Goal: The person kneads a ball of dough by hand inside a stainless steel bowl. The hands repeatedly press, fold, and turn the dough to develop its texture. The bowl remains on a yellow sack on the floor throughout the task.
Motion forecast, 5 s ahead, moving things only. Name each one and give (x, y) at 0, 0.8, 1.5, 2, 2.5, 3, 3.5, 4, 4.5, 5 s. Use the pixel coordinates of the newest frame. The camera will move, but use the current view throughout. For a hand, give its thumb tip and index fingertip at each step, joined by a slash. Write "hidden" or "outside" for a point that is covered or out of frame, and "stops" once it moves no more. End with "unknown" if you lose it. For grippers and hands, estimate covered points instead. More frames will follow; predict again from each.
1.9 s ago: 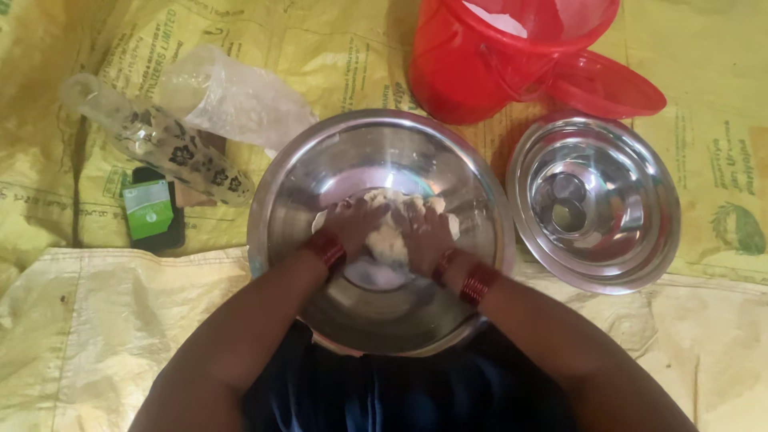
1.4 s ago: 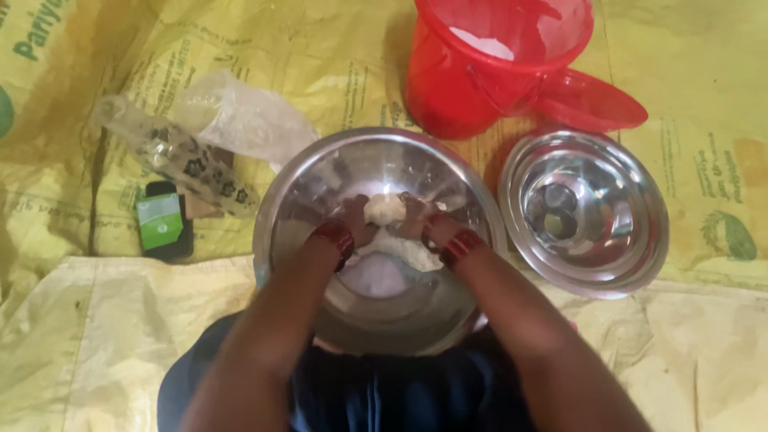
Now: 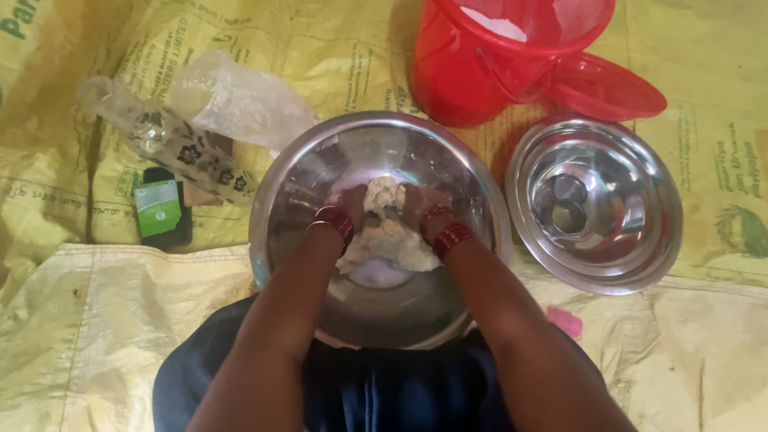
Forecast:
ball of pale dough: (385, 228) (388, 223) (403, 245) (410, 237) (397, 236) (407, 232) (396, 271) (383, 257) (389, 220) (383, 256)
left hand: (371, 214)/(366, 191) (387, 208)/(378, 185) (380, 258)/(380, 226) (385, 262)/(383, 237) (381, 272)/(379, 227) (388, 285)/(401, 233) (375, 313)/(404, 217) (373, 273)/(390, 211) (366, 211)/(366, 189) (362, 309)/(378, 238)
right hand: (387, 212)/(407, 193) (392, 200)/(407, 183) (418, 252)/(421, 223) (444, 214)/(441, 207) (392, 241)/(406, 196) (404, 191)/(423, 170) (402, 275)/(396, 240) (394, 264)/(402, 222) (393, 203)/(404, 185) (387, 312)/(405, 246)

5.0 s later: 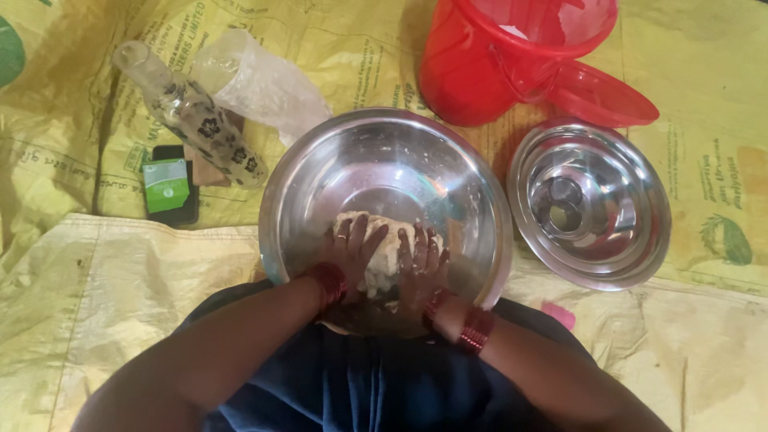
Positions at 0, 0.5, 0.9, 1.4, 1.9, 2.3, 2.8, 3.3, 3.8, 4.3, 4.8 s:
ball of pale dough: (385, 244) (387, 210) (389, 220) (404, 197) (404, 217) (390, 235) (393, 201) (387, 234) (393, 204) (390, 220) (403, 189)
left hand: (362, 294)/(381, 225) (373, 198)/(381, 167) (377, 205)/(380, 175) (383, 223)/(394, 177) (385, 234)/(381, 184) (369, 266)/(391, 195) (381, 186)/(370, 164) (376, 291)/(371, 215) (383, 206)/(369, 177) (381, 246)/(366, 204) (383, 213)/(380, 163)
right hand: (386, 299)/(406, 236) (404, 203)/(414, 181) (399, 207)/(415, 182) (420, 221)/(430, 186) (410, 220)/(422, 185) (389, 264)/(399, 204) (402, 185)/(416, 182) (385, 281)/(411, 226) (400, 203)/(418, 178) (401, 241)/(418, 209) (408, 219)/(434, 177)

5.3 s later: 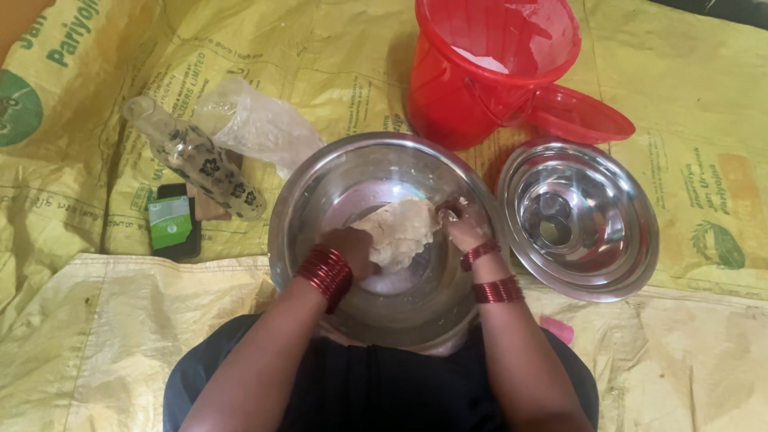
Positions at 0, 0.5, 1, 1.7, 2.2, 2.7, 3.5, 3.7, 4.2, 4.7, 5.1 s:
ball of pale dough: (395, 233) (373, 239) (376, 232) (385, 273) (370, 275) (372, 257) (375, 241) (379, 223) (377, 259) (390, 251) (384, 228)
left hand: (381, 283)/(367, 248) (373, 311)/(385, 268) (368, 315)/(390, 275) (384, 239)/(380, 214) (357, 279)/(373, 219) (365, 216)/(362, 200) (362, 241)/(359, 211) (361, 211)/(354, 197) (361, 287)/(362, 227) (363, 269)/(358, 229) (350, 301)/(362, 253)
right hand: (439, 211)/(437, 208) (365, 247)/(391, 190) (380, 182)/(415, 181) (398, 254)/(393, 226) (366, 268)/(371, 235) (381, 223)/(391, 203) (386, 247)/(396, 211) (392, 211)/(401, 200) (390, 286)/(394, 239) (402, 261)/(414, 223) (417, 273)/(403, 254)

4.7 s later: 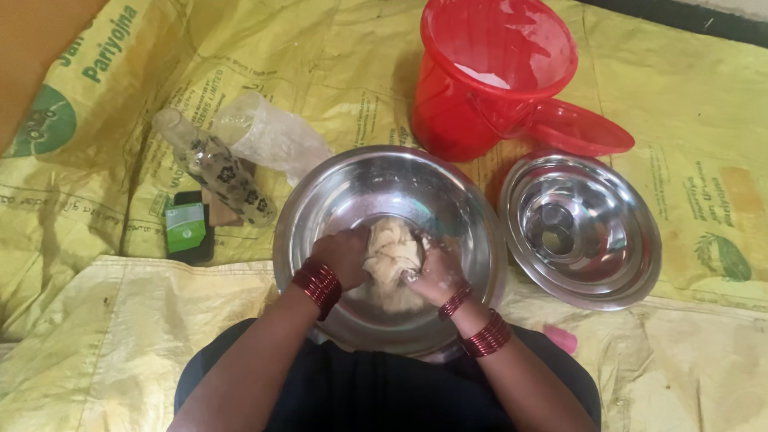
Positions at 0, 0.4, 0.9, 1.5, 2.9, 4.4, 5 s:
ball of pale dough: (392, 259) (387, 239) (382, 259) (380, 227) (394, 269) (387, 277) (388, 244)
left hand: (366, 276)/(362, 238) (353, 308)/(366, 263) (371, 300)/(383, 217) (373, 222)/(358, 200) (379, 233)/(365, 216) (371, 294)/(373, 242) (364, 298)/(384, 266)
right hand: (404, 269)/(415, 232) (419, 282)/(405, 264) (385, 296)/(381, 221) (383, 218)/(398, 199) (423, 207)/(420, 203) (393, 292)/(403, 252) (414, 295)/(397, 266)

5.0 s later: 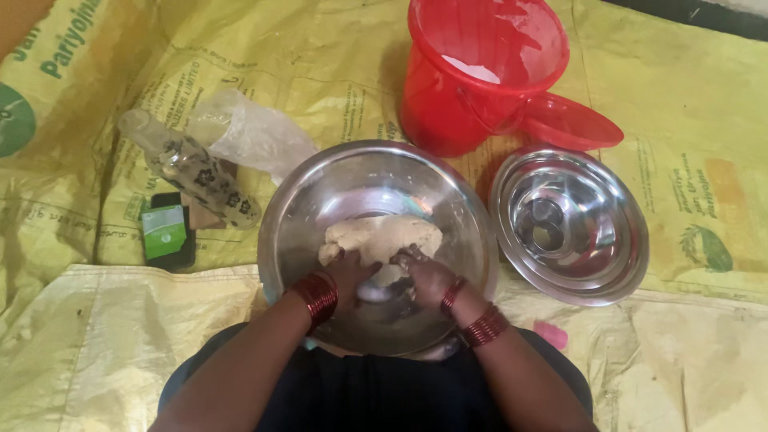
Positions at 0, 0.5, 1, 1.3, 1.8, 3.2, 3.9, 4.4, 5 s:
ball of pale dough: (380, 240) (391, 242) (383, 245) (387, 254) (382, 263) (382, 279) (369, 285) (371, 261) (382, 256)
left hand: (356, 296)/(377, 262) (343, 272)/(348, 231) (345, 267)/(345, 233) (349, 276)/(346, 235) (365, 290)/(351, 213) (355, 322)/(363, 269) (343, 312)/(373, 238) (359, 248)/(343, 232) (368, 261)/(352, 231)
right hand: (407, 292)/(390, 263) (364, 232)/(382, 253) (403, 202)/(405, 236) (430, 195)/(417, 216) (398, 282)/(405, 218) (410, 318)/(397, 272) (376, 319)/(372, 253) (378, 242)/(400, 233) (388, 257)/(399, 233)

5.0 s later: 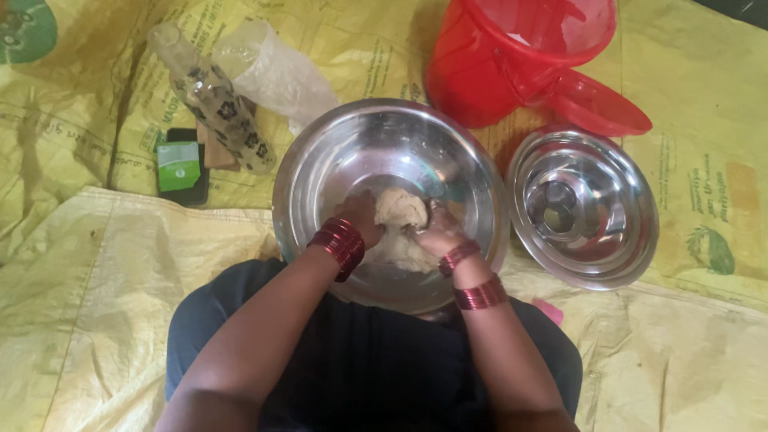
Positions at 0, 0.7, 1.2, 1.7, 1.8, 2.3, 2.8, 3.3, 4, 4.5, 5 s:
ball of pale dough: (400, 226) (396, 222) (392, 223) (391, 219) (391, 225) (385, 245) (384, 247) (380, 237) (384, 245) (379, 232) (387, 215)
left hand: (385, 228)/(372, 196) (370, 265)/(381, 222) (373, 285)/(401, 247) (375, 297)/(402, 245) (377, 297)/(402, 248) (383, 212)/(378, 199) (390, 247)/(383, 189) (372, 233)/(380, 199) (358, 275)/(381, 206) (366, 245)/(379, 196) (384, 193)/(382, 184)
right hand: (406, 227)/(418, 205) (422, 183)/(434, 179) (380, 204)/(408, 176) (394, 176)/(413, 171) (392, 190)/(418, 169) (399, 300)/(376, 272) (385, 228)/(383, 210) (390, 225)/(396, 191) (384, 266)/(397, 212) (382, 245)/(400, 201) (396, 207)/(410, 187)

